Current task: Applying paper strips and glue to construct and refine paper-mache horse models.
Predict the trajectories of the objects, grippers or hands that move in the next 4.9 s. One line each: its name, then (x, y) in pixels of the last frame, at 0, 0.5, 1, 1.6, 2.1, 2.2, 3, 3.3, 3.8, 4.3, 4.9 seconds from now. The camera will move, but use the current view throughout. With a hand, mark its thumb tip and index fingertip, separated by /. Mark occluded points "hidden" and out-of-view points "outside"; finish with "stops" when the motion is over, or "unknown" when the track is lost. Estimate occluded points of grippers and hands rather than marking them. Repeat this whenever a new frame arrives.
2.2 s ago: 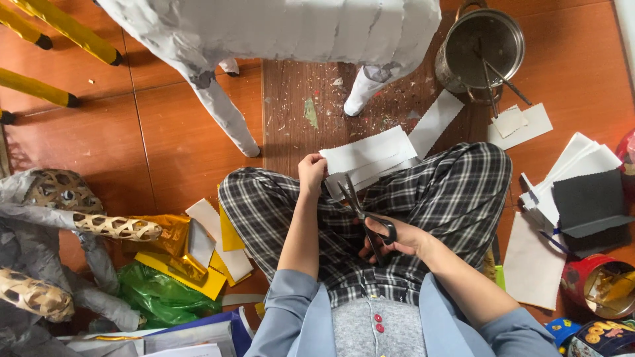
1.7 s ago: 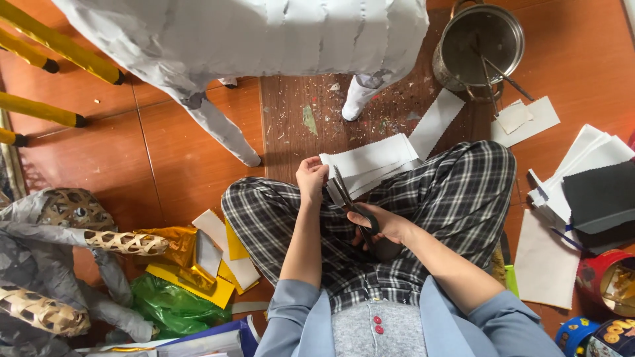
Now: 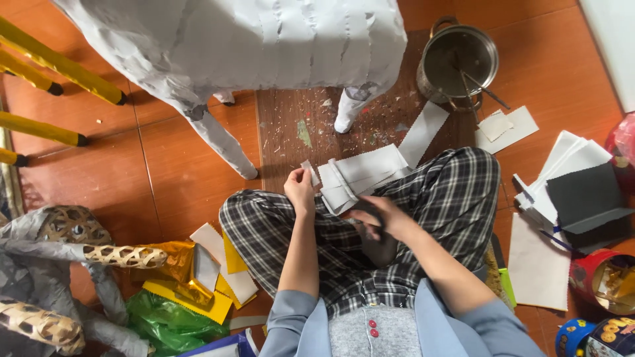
black-handled scissors: (357, 211) hidden hidden hidden (519, 269) stops
small white paper piece: (311, 174) (319, 173) (327, 172) (326, 171) (330, 179) (328, 181) (320, 164) (323, 168) (305, 156) (324, 167) (312, 161)
thin dark glue stick: (467, 94) (467, 94) (467, 94) (449, 99) (431, 103) (426, 112) (368, 177) (361, 178) (357, 184) (362, 174) (353, 180)
left hand: (310, 171)/(308, 168) (329, 186)/(325, 185) (328, 178)/(324, 178) (326, 178)/(326, 174) (329, 178)/(330, 173) (326, 179)/(328, 173) (315, 167)/(310, 147) (316, 170)/(312, 150) (303, 161)/(291, 143) (321, 172)/(308, 146) (307, 166)/(303, 152)
right hand: (356, 212)/(357, 208) (496, 232)/(508, 229) unknown

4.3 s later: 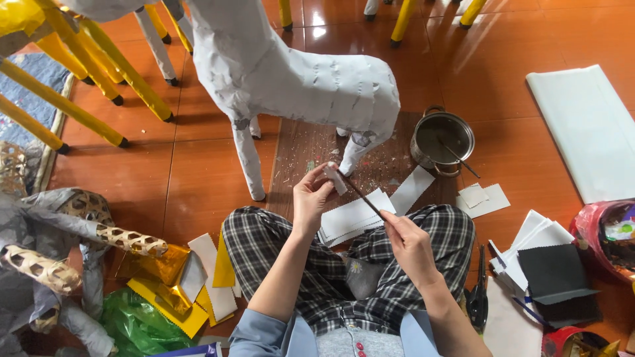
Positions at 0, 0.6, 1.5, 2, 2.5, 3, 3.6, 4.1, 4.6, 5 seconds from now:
small white paper piece: (335, 179) (326, 174) (331, 170) (292, 142) outside hidden hidden hidden hidden hidden
thin dark glue stick: (364, 199) (358, 206) hidden hidden hidden hidden hidden hidden hidden (469, 169)
white paper-mache horse: (290, 84) (290, 84) (290, 84) (290, 84) (298, 97) (301, 95) (299, 90) (305, 82) (308, 94) (303, 99)
left hand: (332, 182)/(325, 162) (322, 176)/(321, 166) (329, 178)/(324, 164) (274, 160)/(259, 137) (253, 13)/outside (239, 1)/outside (242, 9)/outside (229, 4)/outside (203, 6)/outside (233, 10)/outside
right hand: (386, 223)/(376, 212) (389, 238)/(384, 223) (351, 177)/(343, 177) (299, 133)/(303, 135) outside outside outside outside outside (222, 12)/outside

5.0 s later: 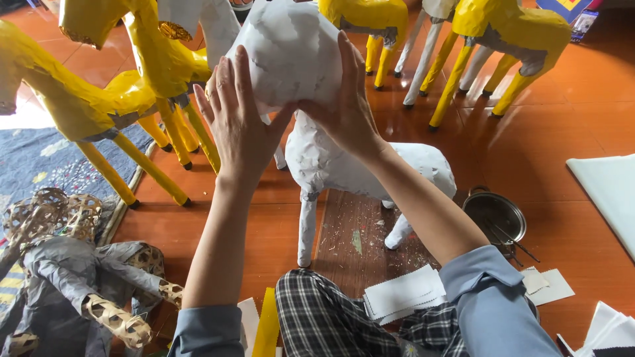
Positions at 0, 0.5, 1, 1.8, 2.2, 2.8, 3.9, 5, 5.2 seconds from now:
white paper-mache horse: (347, 169) (348, 170) (351, 155) (343, 168) (342, 163) (341, 166) (335, 168) (377, 57) (363, 50)
left hand: (301, 104)/(241, 53) (297, 103)/(241, 54) (282, 213)/(254, 202) (314, 243)/(294, 231) (312, 245)/(294, 233) (312, 245)/(293, 234) (316, 239)/(290, 214) (350, 84)/(341, 81) (344, 72)/(338, 70)
right hand: (294, 106)/(341, 40) (309, 71)/(345, 14) (388, 213)/(374, 207) (380, 240)/(397, 234) (391, 238)/(404, 231) (381, 218)/(401, 214) (416, 255)/(419, 247) (408, 240)/(410, 227) (409, 247)/(412, 233)

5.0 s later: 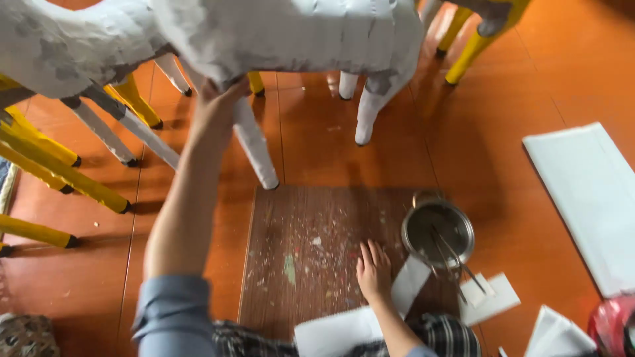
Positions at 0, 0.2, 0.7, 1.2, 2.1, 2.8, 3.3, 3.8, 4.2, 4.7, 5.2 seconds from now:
white paper-mache horse: (288, 35) (273, 18) (270, 11) (271, 11) (251, 129) stops
woven bamboo horse frame partly covered in grey paper: hidden hidden hidden hidden hidden outside outside outside hidden outside (7, 352)
left hand: (248, 84)/(236, 77) (247, 54)/(240, 49) (240, 36)/(231, 30) (243, 79)/(231, 73) (264, 337)/(265, 325) outside outside outside unknown
right hand: (358, 258)/(361, 242) (360, 265)/(364, 248) (364, 275)/(368, 256) (364, 273)/(368, 255) (358, 267)/(361, 250) (386, 287)/(385, 272) unknown

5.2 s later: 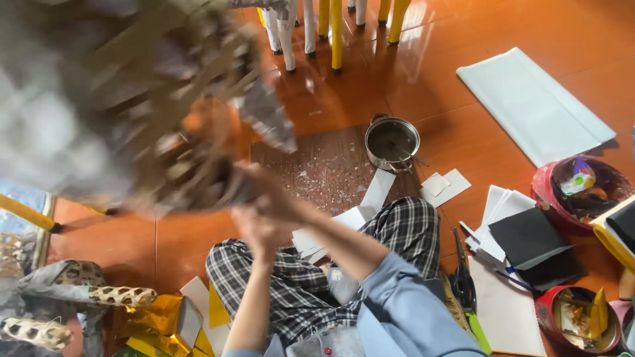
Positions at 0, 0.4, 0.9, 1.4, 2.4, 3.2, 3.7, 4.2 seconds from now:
woven bamboo horse frame partly covered in grey paper: (129, 99) (153, 122) (270, 141) (263, 137) (271, 153) (279, 165) (280, 128) (282, 122)
left hand: (259, 208)/(247, 198) (177, 204)/(145, 198) (230, 205)/(217, 210) (231, 200)/(217, 202) (229, 204)/(220, 202) (238, 209)/(231, 215) (235, 198)/(220, 192) (240, 195)/(228, 193)
right hand: (231, 209)/(216, 175) (278, 207)/(274, 185) (316, 191)/(318, 182) (322, 192)/(329, 190) (353, 185)/(341, 183) (339, 171)/(341, 173) (317, 185)/(325, 171) (311, 175)/(323, 177)

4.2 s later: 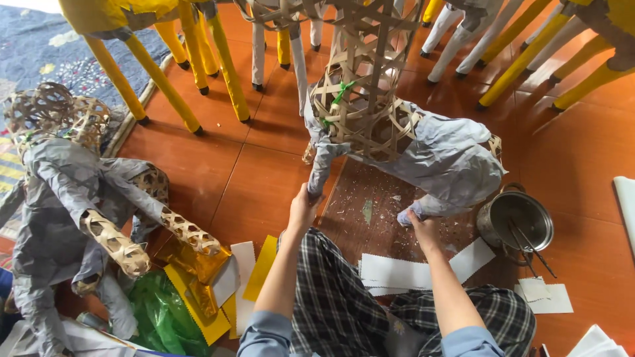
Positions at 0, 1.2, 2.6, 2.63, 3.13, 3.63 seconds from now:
woven bamboo horse frame partly covered in grey paper: (407, 144) (411, 144) (411, 144) (411, 145) (412, 144) (413, 106)
left hand: (326, 197)/(315, 187) (321, 207)/(311, 191) (309, 203)/(298, 188) (310, 203)/(300, 189) (308, 203)/(311, 195) (305, 198)/(291, 187)
right hand: (403, 211)/(412, 216) (407, 222)/(420, 214) (406, 223)/(406, 236) (406, 223)/(407, 236) (402, 227)/(411, 233) (415, 251)/(423, 238)

